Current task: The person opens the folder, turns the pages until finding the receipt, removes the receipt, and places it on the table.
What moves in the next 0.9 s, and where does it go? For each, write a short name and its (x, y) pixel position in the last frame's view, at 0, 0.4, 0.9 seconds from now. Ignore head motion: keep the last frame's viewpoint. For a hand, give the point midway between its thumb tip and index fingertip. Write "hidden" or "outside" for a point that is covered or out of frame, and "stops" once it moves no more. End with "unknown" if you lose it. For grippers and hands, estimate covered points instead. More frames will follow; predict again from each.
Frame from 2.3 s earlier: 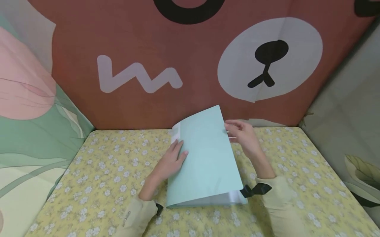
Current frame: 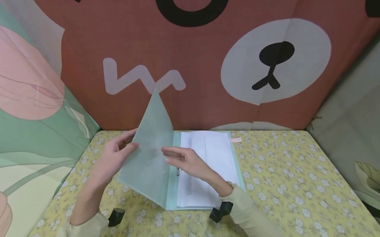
left hand: (141, 135) (119, 142) unknown
right hand: (165, 155) (175, 149) unknown

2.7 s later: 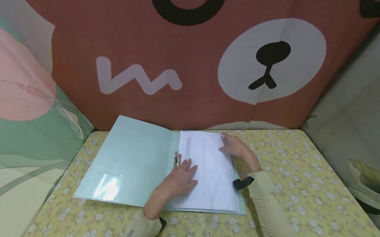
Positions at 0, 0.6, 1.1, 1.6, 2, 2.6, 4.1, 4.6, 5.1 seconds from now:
white sheet with a narrow printed strip: (206, 170) (206, 170) (206, 170) (207, 170) (207, 170) (207, 171) (173, 169) (167, 171) (160, 170)
right hand: (222, 140) (223, 143) (222, 143) (221, 142) (220, 134) (225, 132) (176, 125) (166, 126) (175, 128)

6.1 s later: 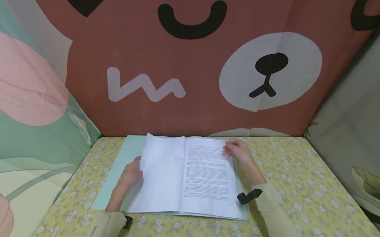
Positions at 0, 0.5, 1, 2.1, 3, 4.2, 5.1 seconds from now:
white sheet with dense text: (209, 176) (209, 176) (209, 176) (209, 175) (208, 172) (206, 171) (190, 169)
left hand: (140, 164) (140, 165) (162, 166) (167, 167) unknown
right hand: (227, 144) (229, 146) (228, 147) (226, 144) (231, 135) (220, 136) (200, 126)

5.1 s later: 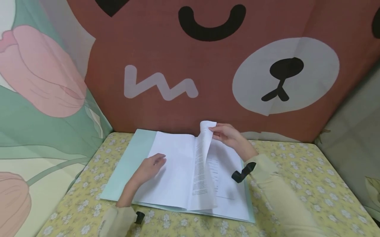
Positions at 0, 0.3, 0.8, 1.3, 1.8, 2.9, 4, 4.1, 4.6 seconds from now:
white sheet with dense text: (203, 168) (197, 168) (186, 168) (174, 171) (176, 172) (169, 172) stops
left hand: (166, 159) (166, 154) (167, 149) (169, 153) (167, 159) (152, 164) (148, 167) stops
right hand: (211, 126) (204, 125) (194, 125) (185, 129) (181, 131) (219, 134) (240, 143) (240, 144) (238, 147)

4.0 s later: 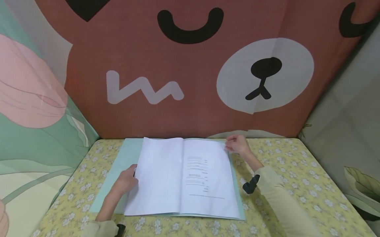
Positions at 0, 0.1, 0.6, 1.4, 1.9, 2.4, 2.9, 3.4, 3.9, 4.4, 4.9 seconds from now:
left hand: (137, 173) (136, 172) (137, 171) (152, 174) (159, 175) (159, 174) unknown
right hand: (228, 142) (228, 143) (226, 146) (224, 147) (224, 148) (224, 147) (224, 147) (222, 148) (221, 145) (223, 139) (222, 136)

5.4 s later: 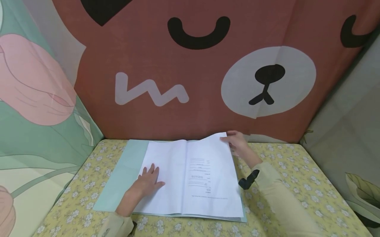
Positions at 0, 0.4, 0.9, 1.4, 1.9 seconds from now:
white sheet with sparse text: (211, 175) (209, 175) (202, 172) (186, 171) (171, 173)
left hand: (161, 176) (160, 175) (167, 160) (162, 154) (159, 155)
right hand: (224, 136) (220, 135) (208, 130) (194, 125) (179, 129)

